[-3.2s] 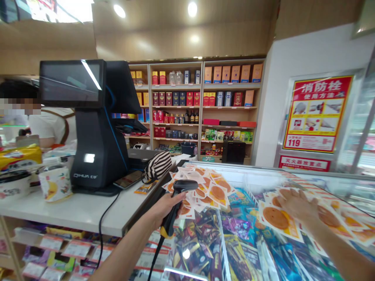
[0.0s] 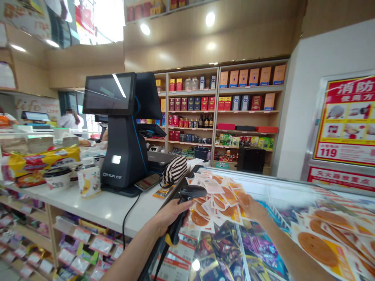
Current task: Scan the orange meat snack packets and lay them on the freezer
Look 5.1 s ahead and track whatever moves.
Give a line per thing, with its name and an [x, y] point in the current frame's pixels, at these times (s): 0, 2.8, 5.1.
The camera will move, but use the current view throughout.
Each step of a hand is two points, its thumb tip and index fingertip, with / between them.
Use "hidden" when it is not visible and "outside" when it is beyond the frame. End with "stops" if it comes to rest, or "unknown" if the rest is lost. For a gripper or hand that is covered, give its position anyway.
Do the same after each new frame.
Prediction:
black and yellow barcode scanner: [182, 208] [173, 201] [181, 209]
left hand: [193, 200]/[189, 213] [184, 193]/[181, 205] [192, 200]/[187, 210]

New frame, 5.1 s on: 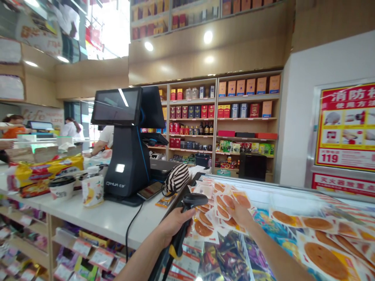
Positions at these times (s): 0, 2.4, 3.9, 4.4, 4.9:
black and yellow barcode scanner: [185, 217] [184, 214] [203, 213] [199, 215] [192, 218]
left hand: [196, 208]/[191, 219] [194, 205]/[191, 217] [211, 205]/[207, 219] [208, 206]/[205, 218] [201, 208]/[197, 220]

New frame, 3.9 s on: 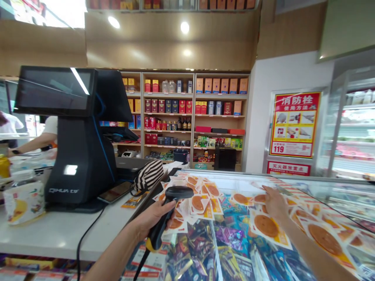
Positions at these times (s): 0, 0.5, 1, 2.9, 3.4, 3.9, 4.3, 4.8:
black and yellow barcode scanner: [168, 209] [164, 212] [157, 216] [164, 204] [152, 215] [169, 212] [168, 208] [170, 206]
orange meat snack packet: [199, 205] [199, 205] [199, 205] [199, 205] [194, 206] [213, 191] [232, 183] [275, 191]
left hand: [176, 200]/[172, 214] [174, 201]/[171, 213] [166, 205]/[162, 217] [173, 194]/[170, 204] [163, 204]/[159, 215] [177, 202]/[177, 210] [179, 199]/[175, 207] [179, 195]/[175, 205]
right hand: [265, 194]/[260, 188] [247, 200]/[246, 191] [208, 206]/[204, 204] [243, 199]/[243, 195] [203, 210]/[199, 203] [224, 190]/[219, 190] [243, 186]/[239, 184] [286, 194]/[283, 185]

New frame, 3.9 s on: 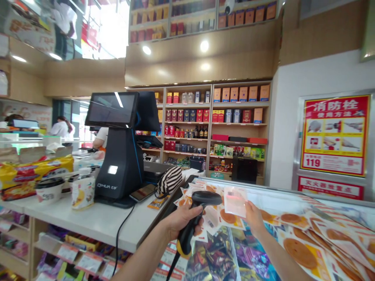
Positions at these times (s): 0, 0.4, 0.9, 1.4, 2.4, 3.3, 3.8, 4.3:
black and yellow barcode scanner: [195, 215] [194, 212] [195, 210] [191, 213] [193, 218] [197, 214] [183, 212] [185, 216]
orange meat snack packet: [236, 201] [257, 196] [310, 210] hidden hidden hidden hidden hidden
orange meat snack packet: [230, 218] [230, 218] [230, 218] [230, 218] [234, 206] hidden hidden hidden
orange meat snack packet: hidden [236, 201] [236, 201] [236, 201] [236, 201] [236, 201] [229, 204] [222, 208]
left hand: [202, 207]/[201, 215] [204, 204]/[199, 212] [203, 201]/[199, 211] [199, 204]/[196, 215] [201, 213]/[198, 224] [206, 206]/[202, 214] [192, 205]/[189, 216] [194, 209]/[191, 220]
right hand: [246, 203]/[241, 202] [269, 201]/[265, 199] [326, 217]/[322, 206] unknown

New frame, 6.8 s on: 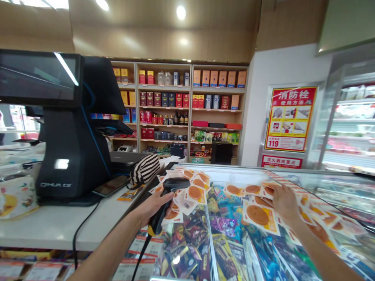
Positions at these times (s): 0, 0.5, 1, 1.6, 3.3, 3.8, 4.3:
black and yellow barcode scanner: [165, 200] [152, 206] [148, 210] [167, 204] [130, 212] [132, 217] [154, 208]
orange meat snack packet: [196, 193] [194, 194] [196, 187] [205, 183] hidden hidden hidden
orange meat snack packet: [185, 203] [185, 203] [185, 203] [185, 203] [179, 205] [190, 194] [201, 185]
left hand: [176, 193]/[172, 201] [162, 198]/[158, 209] [158, 201]/[153, 213] [176, 197]/[175, 202] [142, 202]/[138, 217] [145, 203]/[141, 218] [164, 199]/[161, 210]

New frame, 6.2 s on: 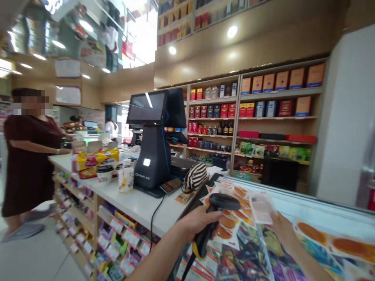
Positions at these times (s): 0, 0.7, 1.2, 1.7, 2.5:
black and yellow barcode scanner: [212, 219] [211, 226] [211, 220] [234, 226] [214, 211]
orange meat snack packet: [262, 208] [242, 202] [255, 205] [259, 208] hidden
left hand: [223, 213]/[219, 221] [222, 219]/[219, 226] [221, 212]/[218, 222] [247, 224]/[240, 231] [225, 205]/[220, 215]
right hand: [271, 214]/[266, 213] [251, 209]/[247, 203] [265, 213]/[260, 206] [270, 217]/[263, 210] outside

